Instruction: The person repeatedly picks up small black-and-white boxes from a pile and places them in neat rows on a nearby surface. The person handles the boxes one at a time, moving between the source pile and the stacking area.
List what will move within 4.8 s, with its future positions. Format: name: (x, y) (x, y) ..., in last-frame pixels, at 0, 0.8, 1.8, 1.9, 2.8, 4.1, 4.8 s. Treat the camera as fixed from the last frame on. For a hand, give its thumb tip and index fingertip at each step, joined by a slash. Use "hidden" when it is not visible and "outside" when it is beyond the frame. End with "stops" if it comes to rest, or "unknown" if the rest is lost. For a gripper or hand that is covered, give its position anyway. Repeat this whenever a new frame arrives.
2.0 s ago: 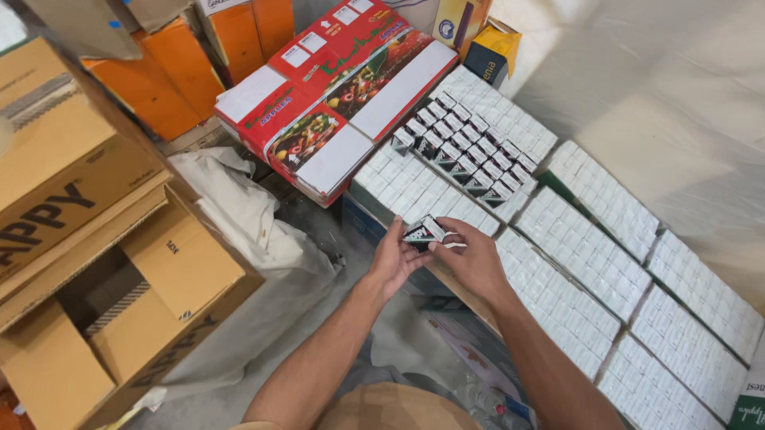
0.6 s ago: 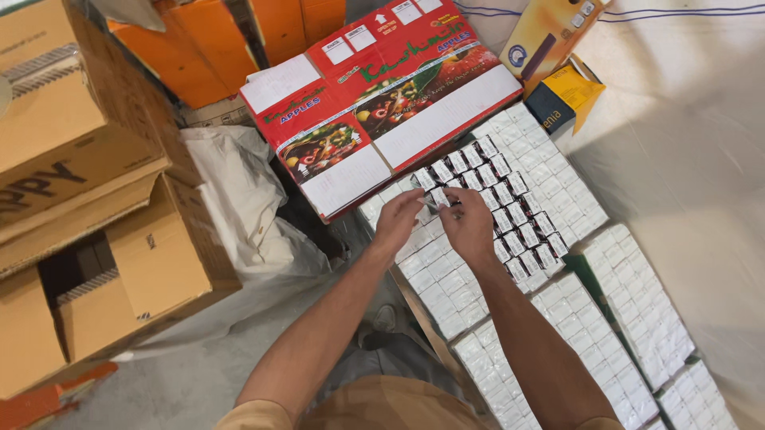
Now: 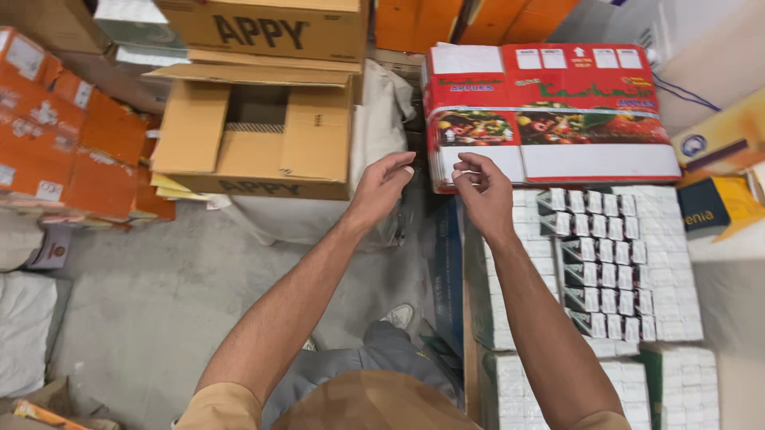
left hand: (408, 168)/(413, 151) outside outside outside outside outside outside
right hand: (456, 175)/(460, 156) (19, 256)/(41, 278) outside outside outside outside outside

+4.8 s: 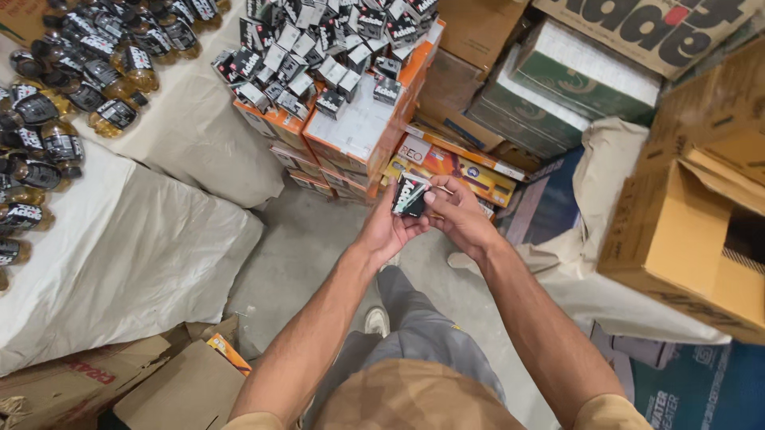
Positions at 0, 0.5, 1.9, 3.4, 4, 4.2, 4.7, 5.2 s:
small black-and-white Appy carton: (410, 196) (610, 296) outside hidden outside stops
left hand: (393, 176)/(421, 196) (612, 270)/(625, 311) outside outside outside (705, 379)/(705, 346) (512, 325)/(499, 289) (405, 176)/(398, 155)
right hand: (422, 198)/(427, 186) (640, 316)/(636, 299) outside outside outside outside (581, 278)/(577, 265) (456, 141)/(450, 129)

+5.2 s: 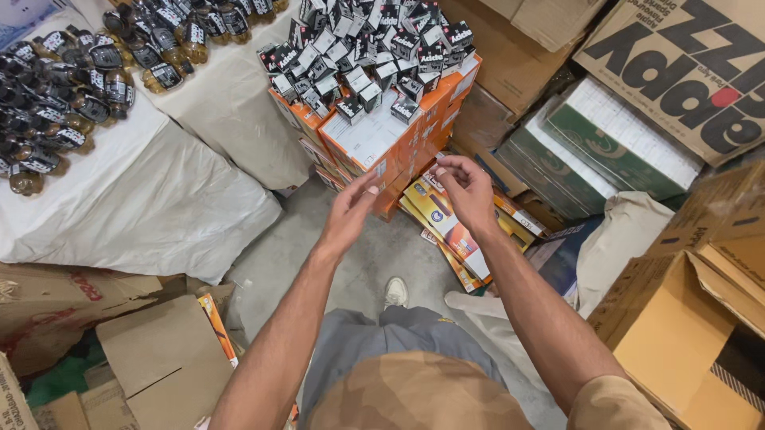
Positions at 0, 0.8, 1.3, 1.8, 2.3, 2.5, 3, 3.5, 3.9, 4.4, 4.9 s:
small black-and-white Appy carton: (404, 107) (404, 107) (401, 114) (405, 103) (487, 137) (537, 211) outside outside outside outside outside
left hand: (378, 193)/(381, 173) (379, 108)/(380, 110) (391, 108)/(391, 119) (394, 107)/(396, 105) (475, 136)/(480, 133) (531, 220)/(538, 203) outside outside outside outside outside
right hand: (439, 174)/(439, 162) (402, 101)/(421, 97) (404, 117)/(412, 118) (396, 107)/(411, 106) (467, 134)/(502, 131) (520, 208)/(554, 202) outside outside outside outside outside

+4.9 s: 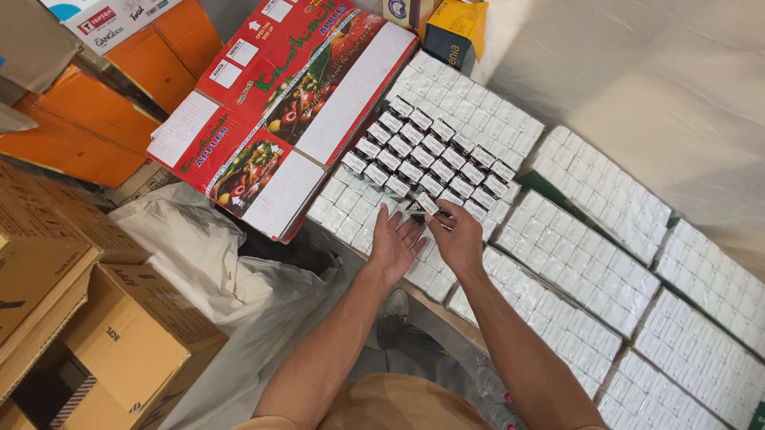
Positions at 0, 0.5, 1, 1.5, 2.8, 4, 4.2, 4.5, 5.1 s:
left hand: (382, 204)/(400, 215) (383, 200)/(404, 208) (373, 220)/(366, 200) (223, 356)/(197, 310) outside outside outside outside outside
right hand: (429, 220)/(438, 202) (426, 214)/(427, 200) (416, 206)/(414, 191) (263, 309)/(245, 271) outside outside outside outside outside

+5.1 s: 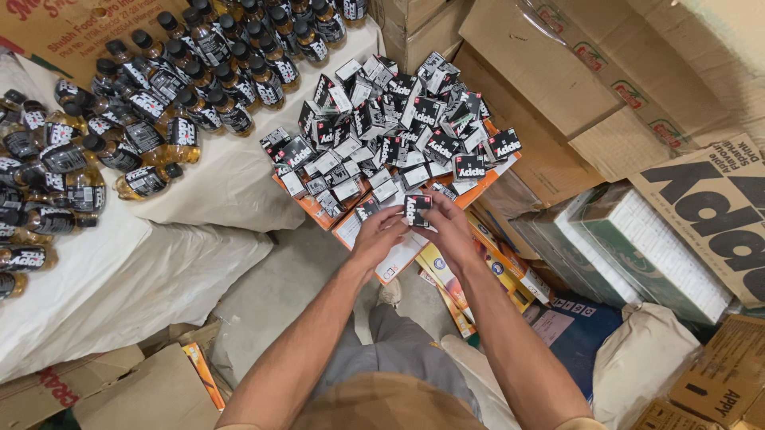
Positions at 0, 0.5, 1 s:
small black-and-white Appy carton: (418, 211) (429, 265) (469, 393)
left hand: (409, 223)/(403, 209) (415, 262)/(425, 254) (445, 410)/(452, 393)
right hand: (421, 214)/(424, 193) (454, 270)/(440, 233) outside/(486, 395)

